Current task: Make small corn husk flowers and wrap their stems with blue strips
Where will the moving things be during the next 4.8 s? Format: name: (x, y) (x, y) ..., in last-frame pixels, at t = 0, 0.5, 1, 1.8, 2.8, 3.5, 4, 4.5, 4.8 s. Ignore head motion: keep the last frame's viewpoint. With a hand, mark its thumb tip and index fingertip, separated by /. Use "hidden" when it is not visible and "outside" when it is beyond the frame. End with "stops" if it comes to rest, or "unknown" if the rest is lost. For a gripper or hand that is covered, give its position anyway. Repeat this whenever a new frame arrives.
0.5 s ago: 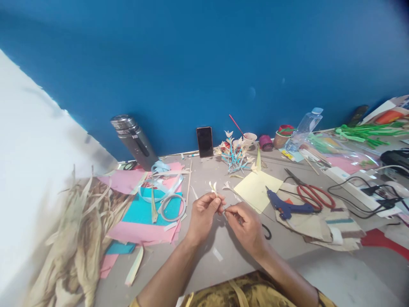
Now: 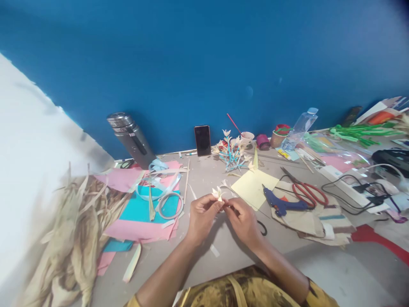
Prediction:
small corn husk flower: (218, 196) (221, 201) (219, 200) (217, 190) (216, 189) (216, 187) (217, 187) (214, 186) (211, 185)
left hand: (225, 202)/(224, 204) (225, 204)/(226, 207) (224, 204)/(224, 209) (225, 200)/(221, 194) (226, 203)/(223, 203) (220, 200)/(218, 199) (220, 201)/(217, 200) (219, 199)/(215, 196) (217, 197)/(213, 196)
right hand: (227, 205)/(222, 209) (229, 205)/(223, 211) (228, 207)/(223, 211) (229, 210)/(225, 216) (230, 215)/(226, 217) (249, 236)/(245, 235) (251, 242)/(248, 244) (255, 232)/(253, 227) (256, 231)/(257, 229)

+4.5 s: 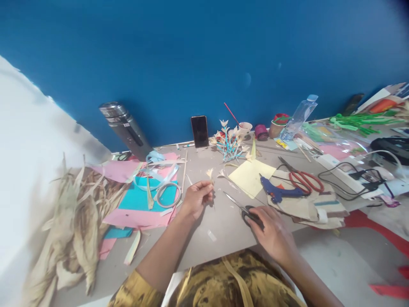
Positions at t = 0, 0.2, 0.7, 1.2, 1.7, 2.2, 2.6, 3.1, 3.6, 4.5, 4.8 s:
black-handled scissors: (244, 210) (245, 210) (250, 210) (250, 216) (248, 216) (246, 217) (203, 226) (200, 220) (204, 224) (205, 222) (204, 218)
long light blue ribbon: (166, 180) (166, 180) (166, 180) (166, 180) (166, 180) (134, 159) (179, 189) (177, 188) stops
left hand: (215, 187)/(211, 185) (213, 186)/(210, 185) (211, 186)/(208, 187) (143, 178)/(146, 179) (136, 167)/(137, 166) (131, 165)/(127, 163) (179, 190)/(178, 177) (184, 201)/(180, 182) (188, 211)/(191, 205) (193, 212)/(187, 215) (190, 211)/(181, 216)
right hand: (250, 218)/(248, 214) (251, 217)/(252, 216) (253, 218)/(249, 217) (247, 227)/(247, 225) (246, 228)/(247, 229) (246, 231)/(241, 228) (206, 239)/(202, 243) (193, 238)/(200, 236) (198, 240)/(209, 237) (215, 230)/(206, 241) (208, 225)/(213, 239)

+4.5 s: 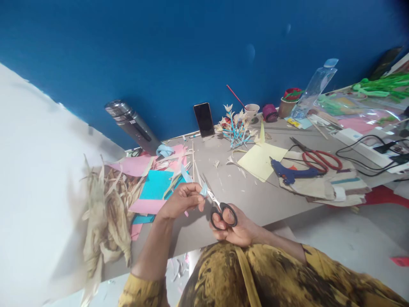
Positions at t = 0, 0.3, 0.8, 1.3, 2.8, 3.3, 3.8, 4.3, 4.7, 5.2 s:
small corn husk flower: (217, 165) (217, 165) (217, 165) (217, 165) (220, 165) (225, 167) (225, 168) (232, 170) stops
black-handled scissors: (217, 206) (216, 202) (221, 196) (215, 205) (225, 217) stops
long light blue ribbon: (187, 175) (186, 174) (185, 175) (187, 191) stops
short light blue ribbon piece: hidden hidden (190, 189) (185, 201) (243, 178) (233, 178) (238, 177) (236, 182) (235, 178) (238, 188)
left hand: (205, 197)/(200, 201) (202, 196)/(195, 202) (189, 189)/(188, 188) (179, 203)/(188, 179) (218, 175)/(218, 177) (236, 182)/(231, 181) (231, 181)/(231, 183) (236, 186)/(230, 181) (234, 183)/(230, 180) (236, 186)/(230, 181)
right hand: (227, 212)/(219, 222) (220, 208)/(226, 221) (216, 205)/(226, 205) (220, 213)/(223, 204) (246, 182)/(247, 189) (238, 181)/(239, 191) (241, 179)/(241, 183) (237, 183)/(236, 184) (238, 180)/(238, 182) (235, 179)/(236, 183)

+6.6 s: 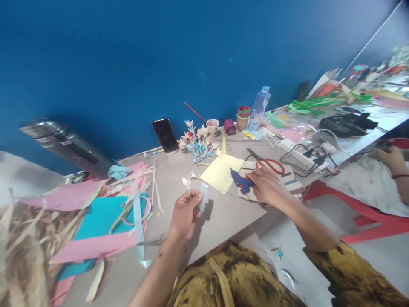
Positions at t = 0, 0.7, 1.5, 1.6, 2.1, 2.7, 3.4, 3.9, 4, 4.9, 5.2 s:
small corn husk flower: (187, 183) (199, 170) (200, 171) (201, 170) (211, 167) (207, 169) (210, 172) (208, 175) (207, 174) (204, 178) (203, 180)
short light blue ribbon piece: (204, 196) (211, 182) (214, 182) (214, 181) (227, 178) (224, 186) (227, 188) (226, 189) (225, 188) (221, 183) (226, 181)
blue hot glue gun: (243, 182) (247, 181) (254, 171) (255, 172) (252, 176) (246, 180) (246, 183) (247, 183) (245, 186) (253, 181) (253, 181)
left hand: (205, 194)/(198, 199) (215, 178)/(208, 182) (217, 179)/(209, 185) (218, 179)/(210, 185) (231, 174)/(226, 182) (228, 182)/(226, 180) (231, 186)/(229, 186) (230, 188)/(228, 187) (230, 187)/(228, 186) (224, 185)/(220, 177) (210, 189)/(218, 184)
right hand: (257, 186)/(247, 179) (252, 183)/(246, 178) (255, 181)/(247, 182) (260, 180)/(249, 183) (252, 187)/(244, 181) (253, 186)/(246, 178) (255, 189)/(245, 182) (255, 188)/(245, 182) (254, 193)/(242, 186) (225, 189)/(221, 190) (227, 180)/(226, 185)

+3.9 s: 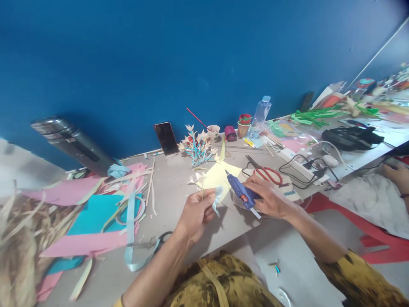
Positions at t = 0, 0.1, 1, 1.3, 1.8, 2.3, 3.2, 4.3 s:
small corn husk flower: (201, 180) (201, 179) (197, 182) (196, 184) (199, 186) (201, 188) (200, 187) (195, 193)
short light blue ribbon piece: (218, 195) (217, 194) (214, 188) (219, 187) (203, 199) (199, 197) (198, 205) (198, 210)
left hand: (221, 194)/(221, 193) (221, 193)/(221, 192) (217, 191)/(215, 183) (202, 194)/(211, 189) (198, 203)/(196, 189) (196, 205)/(195, 197) (192, 202)/(198, 196) (193, 207)/(194, 212)
right hand: (249, 197)/(239, 189) (247, 201)/(236, 193) (216, 196)/(214, 196) (220, 187)/(219, 191) (205, 197)/(205, 200) (202, 200)/(201, 201) (199, 198)/(197, 200) (199, 203)/(199, 212)

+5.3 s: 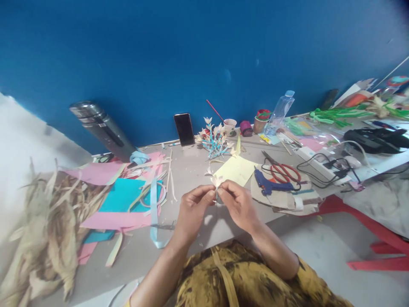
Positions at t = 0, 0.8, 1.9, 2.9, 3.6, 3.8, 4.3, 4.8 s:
small corn husk flower: (217, 182) (196, 191) (194, 186) (193, 181) (195, 185) (194, 187) (191, 184) (191, 182)
short light blue ribbon piece: (217, 195) (205, 203) (205, 197) (202, 194) (205, 196) (204, 198) stops
left hand: (214, 192)/(217, 190) (204, 198)/(198, 198) (202, 191)/(199, 194) (202, 188)/(191, 189) (206, 193)/(205, 195) (202, 192)/(202, 196) (199, 189)/(198, 200) (198, 188)/(195, 199)
right hand: (220, 189)/(222, 200) (208, 197)/(207, 207) (210, 198)/(209, 202) (206, 196)/(205, 201) (210, 199)/(209, 204) (208, 200)/(209, 205) (210, 199)/(206, 205) (210, 198)/(203, 202)

